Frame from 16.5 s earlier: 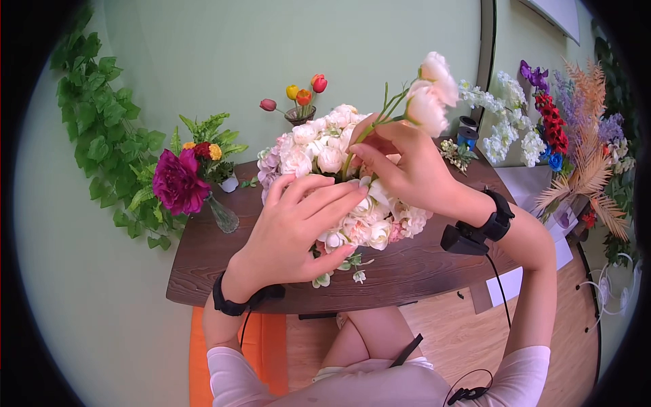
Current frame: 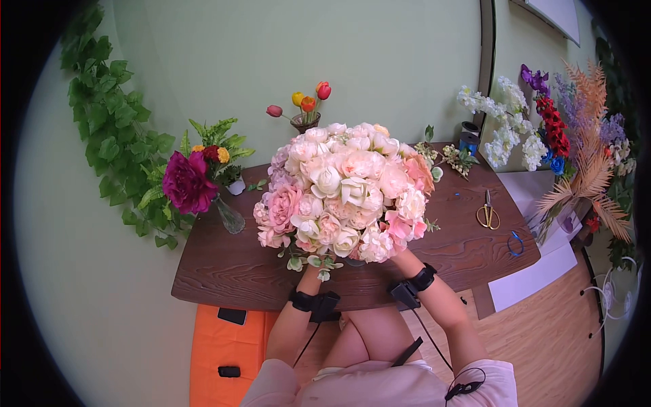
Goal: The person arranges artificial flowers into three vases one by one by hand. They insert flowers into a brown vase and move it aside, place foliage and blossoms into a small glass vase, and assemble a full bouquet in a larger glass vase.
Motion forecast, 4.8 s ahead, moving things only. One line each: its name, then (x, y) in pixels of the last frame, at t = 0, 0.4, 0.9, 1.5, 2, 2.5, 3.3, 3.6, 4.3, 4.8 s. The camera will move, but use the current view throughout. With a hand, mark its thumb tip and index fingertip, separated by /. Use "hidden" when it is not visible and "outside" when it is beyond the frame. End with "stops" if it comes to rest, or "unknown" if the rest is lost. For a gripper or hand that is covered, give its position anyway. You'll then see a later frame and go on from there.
pink and peach rose bouquet in glass vase: (346, 193) (339, 190) (332, 189) (320, 186) (315, 189) (318, 187) (315, 192) (313, 192) (317, 190) (321, 195)
right hand: (367, 223)/(375, 203) (361, 230)/(369, 213) (350, 237)/(353, 225) (338, 237)/(341, 220) (354, 222)/(351, 209) (359, 130)/(346, 113) (327, 147)/(323, 137) (334, 139)/(332, 126) (329, 133)/(332, 117) (277, 151)/(285, 138)

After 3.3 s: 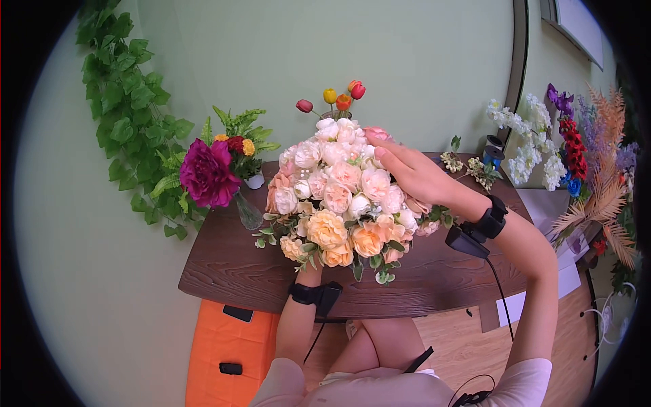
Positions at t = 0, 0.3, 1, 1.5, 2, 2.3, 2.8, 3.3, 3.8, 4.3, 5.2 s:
pink and peach rose bouquet in glass vase: (346, 195) (344, 195) (350, 194) (355, 200) (358, 200) (358, 202) (361, 205) (361, 197) (360, 197) (365, 193) (362, 190)
left hand: (349, 223)/(352, 210) (354, 222)/(357, 209) (360, 215)/(363, 199) (361, 209)/(365, 190) (370, 205)/(374, 186) (371, 202)/(377, 182) (383, 200)/(388, 177) (389, 205)/(394, 180) (371, 224)/(372, 198) (356, 232)/(355, 206) (358, 231)/(354, 215)
right hand: (381, 153)/(371, 141) (387, 145)/(379, 130) (382, 138)/(380, 121) (324, 152)/(328, 137) (296, 138)/(310, 127) (305, 160)/(321, 146) (293, 177)/(293, 157) (344, 131)/(351, 121) (381, 135)/(368, 139) (390, 139)/(372, 144) (395, 187)/(387, 153)

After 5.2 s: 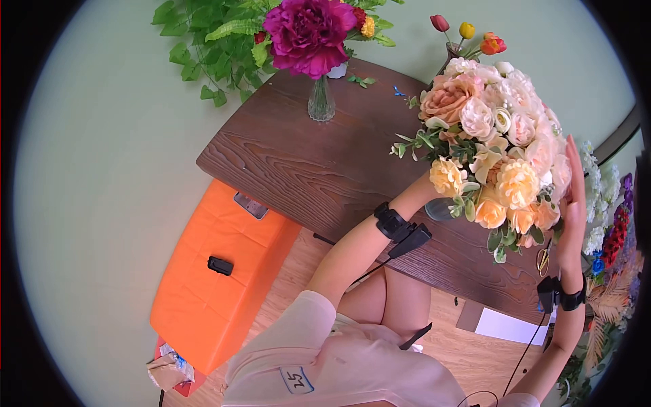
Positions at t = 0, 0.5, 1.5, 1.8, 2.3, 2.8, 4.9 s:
pink and peach rose bouquet in glass vase: (493, 148) (498, 149) (494, 148) (485, 150) (479, 148) (530, 168) (547, 159)
left hand: (467, 187)/(471, 167) (487, 165)/(489, 155) (446, 196)/(448, 183) (440, 202)/(442, 188) (422, 196)/(427, 183) (457, 172)/(456, 166) (473, 147)/(476, 144)
right hand: (567, 185)/(563, 144) (555, 220)/(582, 156) (512, 242)/(524, 209) (510, 245)/(519, 236) (471, 210)/(480, 204) (500, 209)/(517, 198) (515, 237)/(526, 221)

